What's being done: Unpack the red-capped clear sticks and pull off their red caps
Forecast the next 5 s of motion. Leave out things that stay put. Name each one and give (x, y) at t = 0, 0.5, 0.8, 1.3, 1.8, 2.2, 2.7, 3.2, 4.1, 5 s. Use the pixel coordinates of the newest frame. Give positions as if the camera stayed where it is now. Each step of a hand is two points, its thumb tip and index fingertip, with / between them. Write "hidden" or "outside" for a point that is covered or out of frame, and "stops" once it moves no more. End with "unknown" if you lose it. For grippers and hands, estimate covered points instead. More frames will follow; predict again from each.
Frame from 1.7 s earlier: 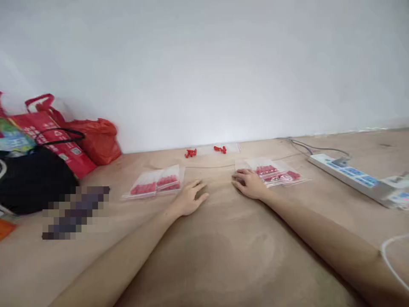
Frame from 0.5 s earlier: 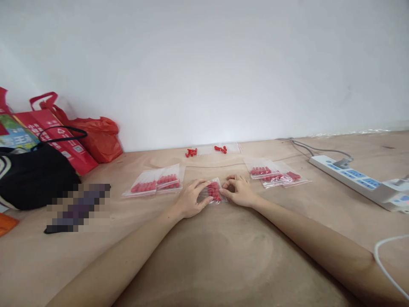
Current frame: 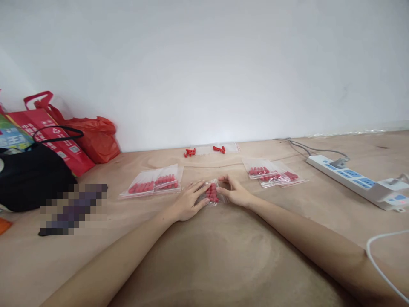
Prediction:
clear zip bag: (210, 193) (211, 195) (209, 194) (209, 200) stops
left hand: (209, 200)/(211, 185) (208, 202)/(210, 187) (207, 199)/(210, 188) (210, 194)/(216, 193) (215, 201)/(216, 197) (215, 201)/(215, 199) (211, 195)/(213, 197) (216, 204)/(215, 197) (207, 192)/(213, 196) (214, 200)/(212, 206)
right hand: (216, 189)/(217, 181) (215, 190)/(218, 192) (219, 195)/(221, 201) (212, 199)/(216, 205) (212, 200)/(217, 206) (211, 201)/(218, 206) (213, 200)/(215, 204) (212, 200)/(216, 205) (217, 198)/(212, 197) (220, 198)/(220, 205)

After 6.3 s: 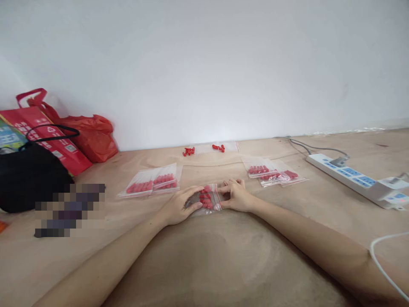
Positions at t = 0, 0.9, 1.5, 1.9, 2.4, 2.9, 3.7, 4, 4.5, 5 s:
clear zip bag: (204, 199) (205, 200) (207, 198) (207, 198) (207, 196) (207, 195) (203, 190) (203, 190) (207, 194) (207, 200)
bunch of red-capped clear sticks: hidden hidden (210, 195) (212, 195) (219, 191) (225, 190) (245, 165) (232, 174) stops
bunch of red-capped clear sticks: hidden hidden hidden hidden (209, 191) (210, 190) (205, 187) (205, 186) (209, 189) (219, 195)
left hand: (201, 203)/(206, 189) (199, 205)/(202, 191) (202, 200)/(204, 191) (202, 200)/(203, 193) (199, 198)/(201, 192) (200, 197)/(201, 192) (196, 193)/(196, 190) (195, 194)/(196, 190) (199, 197)/(200, 190) (201, 203)/(204, 192)
right hand: (213, 210)/(210, 195) (213, 210)/(213, 193) (214, 201)/(218, 197) (214, 203)/(211, 197) (224, 202)/(218, 188) (224, 195)/(225, 192) (243, 166)/(246, 167) (232, 178)/(232, 176) (222, 187)/(222, 186) (219, 202)/(222, 194)

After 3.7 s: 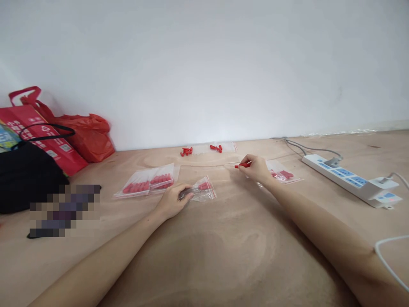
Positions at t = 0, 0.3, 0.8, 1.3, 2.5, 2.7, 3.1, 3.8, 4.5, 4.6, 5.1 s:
clear zip bag: (201, 190) (200, 190) (204, 194) (204, 200) (190, 196) (189, 196) (186, 197) (190, 207) (194, 207) stops
bunch of red-capped clear sticks: (242, 165) (229, 174) stops
bunch of red-capped clear sticks: (203, 187) (201, 186) (205, 189) (214, 196) (233, 174) (233, 174) (235, 170) stops
red-capped clear stick: hidden hidden hidden hidden hidden hidden hidden hidden hidden (225, 177) (212, 178)
left hand: (193, 193)/(194, 190) (192, 194)/(193, 190) (196, 197)/(197, 190) (198, 203)/(202, 192) (206, 209)/(212, 194) (206, 209)/(211, 193) (202, 200)/(205, 190) (191, 195)/(190, 192) (196, 194)/(195, 188) (196, 194)/(195, 188) (196, 194)/(195, 185)
right hand: (240, 167)/(243, 167) (230, 178)/(229, 177) (219, 187)/(220, 186) (216, 202)/(219, 195) (241, 181)/(233, 175) (239, 188)/(230, 175) (229, 181)/(227, 180) (232, 174)/(229, 174) (231, 176)/(231, 175) (230, 176)/(230, 176) (225, 179)/(228, 182)

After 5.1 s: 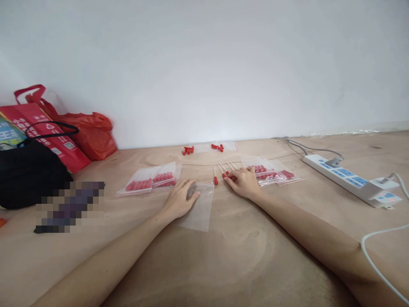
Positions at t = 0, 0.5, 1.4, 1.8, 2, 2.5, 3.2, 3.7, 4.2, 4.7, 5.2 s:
clear zip bag: (195, 206) (185, 190) (136, 186) stops
clear zip bag: (164, 173) (165, 173) (168, 173) (185, 174) (204, 179) (203, 178) (206, 182) (203, 181) stops
red-capped clear stick: (215, 177) (215, 177) (215, 177) (200, 173) (206, 176) (221, 186) (226, 176) (222, 174) stops
left hand: (197, 192)/(197, 183) (175, 174)/(172, 161) (167, 178)/(171, 179) (188, 184)/(194, 187) (197, 190)/(206, 192) (192, 186)/(197, 186) (200, 195)/(202, 198) (203, 195)/(203, 197) (207, 191)/(209, 195) stops
right hand: (226, 178)/(229, 180) (222, 186)/(224, 188) (222, 185)/(225, 188) (222, 185)/(225, 188) (223, 185)/(225, 188) (219, 192)/(219, 188) (223, 185)/(224, 182) (216, 191)/(218, 194) (216, 191)/(218, 191) (216, 191)/(215, 193) (215, 190)/(215, 192)

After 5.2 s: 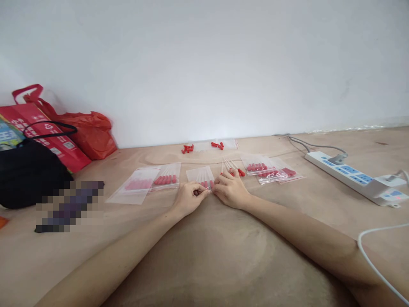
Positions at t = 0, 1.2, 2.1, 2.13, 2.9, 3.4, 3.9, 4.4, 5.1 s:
clear zip bag: (201, 180) (203, 186) (205, 199) (205, 199) (203, 198) (205, 199) (206, 197) stops
bunch of red-capped clear sticks: hidden hidden hidden hidden (207, 196) (210, 196) (216, 194) (222, 192) (224, 192)
left hand: (208, 191)/(208, 193) (200, 186)/(201, 184) (203, 203)/(209, 200) (202, 203)/(208, 198) (199, 201)/(202, 191) (200, 202)/(202, 193) (199, 200)/(200, 194) stops
right hand: (214, 189)/(215, 191) (217, 194)/(220, 194) (218, 198)/(213, 186) (217, 199)/(212, 186) (211, 212)/(211, 198) (215, 205)/(216, 200) (218, 198)/(216, 195) (221, 200)/(220, 196) (229, 191)/(230, 187)

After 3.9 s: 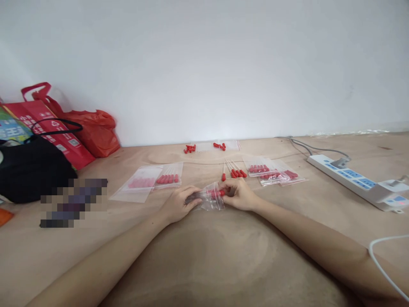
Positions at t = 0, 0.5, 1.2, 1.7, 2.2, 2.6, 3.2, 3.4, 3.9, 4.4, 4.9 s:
bunch of red-capped clear sticks: (218, 194) (225, 193) (227, 192) (231, 194) (249, 159) (235, 167) (230, 171) stops
bunch of red-capped clear sticks: hidden (210, 193) (211, 192) (211, 192) (210, 195) (211, 195) (211, 194) (211, 194) (211, 194) (215, 196) (223, 193)
right hand: (220, 198)/(218, 195) (223, 200)/(222, 196) (231, 191)/(232, 188) (232, 201)/(231, 194) (248, 161)/(250, 159) (235, 169)/(231, 167) (226, 172)/(227, 172) (227, 173)/(229, 173) (221, 193)/(222, 190) (217, 201)/(222, 197) (226, 197)/(226, 195)

